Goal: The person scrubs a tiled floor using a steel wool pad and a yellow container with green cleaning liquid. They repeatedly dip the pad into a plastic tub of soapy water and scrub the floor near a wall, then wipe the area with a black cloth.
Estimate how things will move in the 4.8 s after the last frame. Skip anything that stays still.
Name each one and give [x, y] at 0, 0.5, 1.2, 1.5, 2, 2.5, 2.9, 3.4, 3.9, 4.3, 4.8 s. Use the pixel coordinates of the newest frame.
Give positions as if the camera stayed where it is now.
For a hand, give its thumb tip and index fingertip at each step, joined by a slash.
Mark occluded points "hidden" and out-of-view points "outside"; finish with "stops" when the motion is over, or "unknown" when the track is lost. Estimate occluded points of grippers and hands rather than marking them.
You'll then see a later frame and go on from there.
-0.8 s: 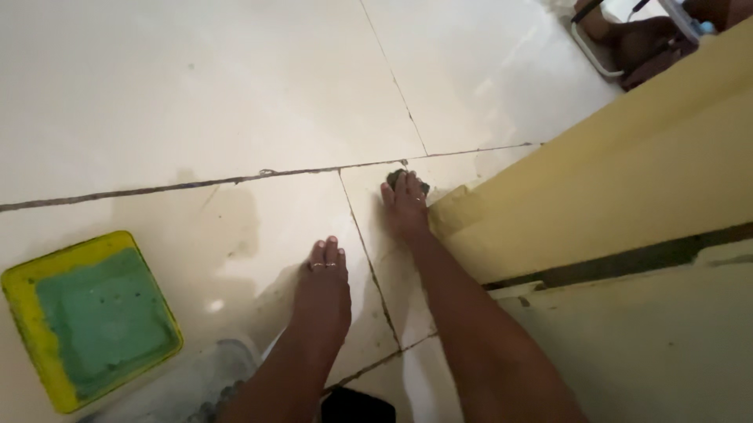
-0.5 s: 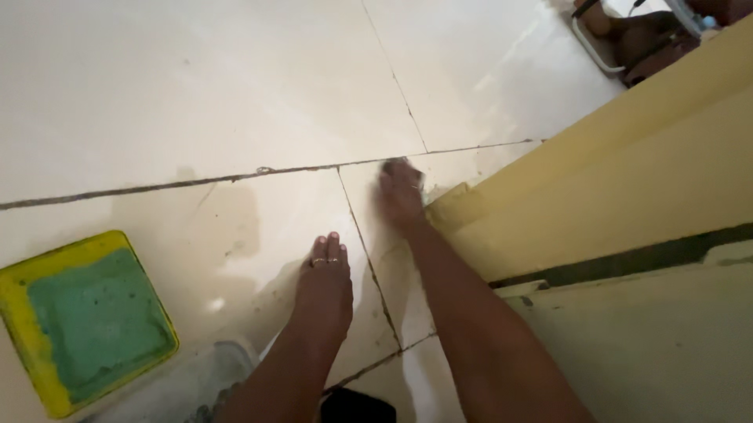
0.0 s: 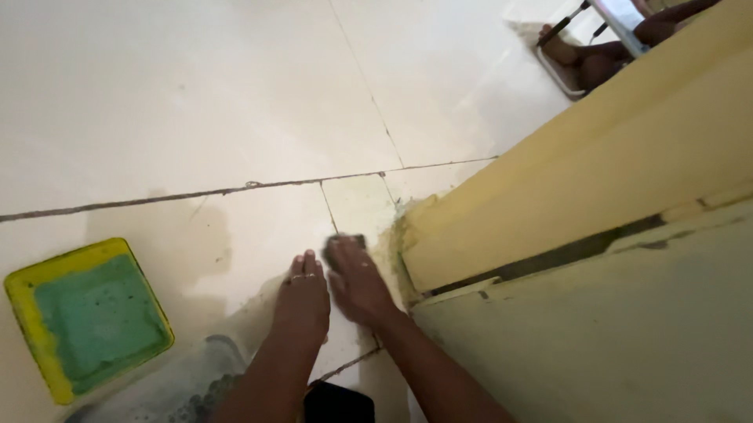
dark green scouring pad: [345, 247] [346, 290] [377, 294] [362, 283] [353, 252] [379, 210] [377, 197] [243, 195] [211, 274] [220, 219] [181, 246]
clear plastic tub of soapy water: [167, 388] [167, 388] [167, 388] [167, 388] [167, 388] [167, 388] [167, 388] [167, 388] [88, 403] outside outside
left hand: [317, 319]/[313, 258] [311, 311]/[311, 267] [311, 299]/[312, 265] [314, 303]/[313, 264] [313, 331]/[313, 256] [321, 325]/[318, 253] [320, 300]/[315, 255] [325, 305]/[318, 270] [251, 347]/[243, 311] [209, 357]/[192, 311] [220, 351]/[207, 322]
right hand: [345, 259]/[346, 240] [347, 322]/[350, 289] [351, 327]/[372, 298] [340, 309]/[356, 276] [339, 273]/[349, 249] [352, 224]/[364, 210] [336, 200]/[342, 181] [263, 228]/[248, 211] [238, 269]/[215, 255] [225, 246]/[204, 223] [212, 251]/[181, 234]

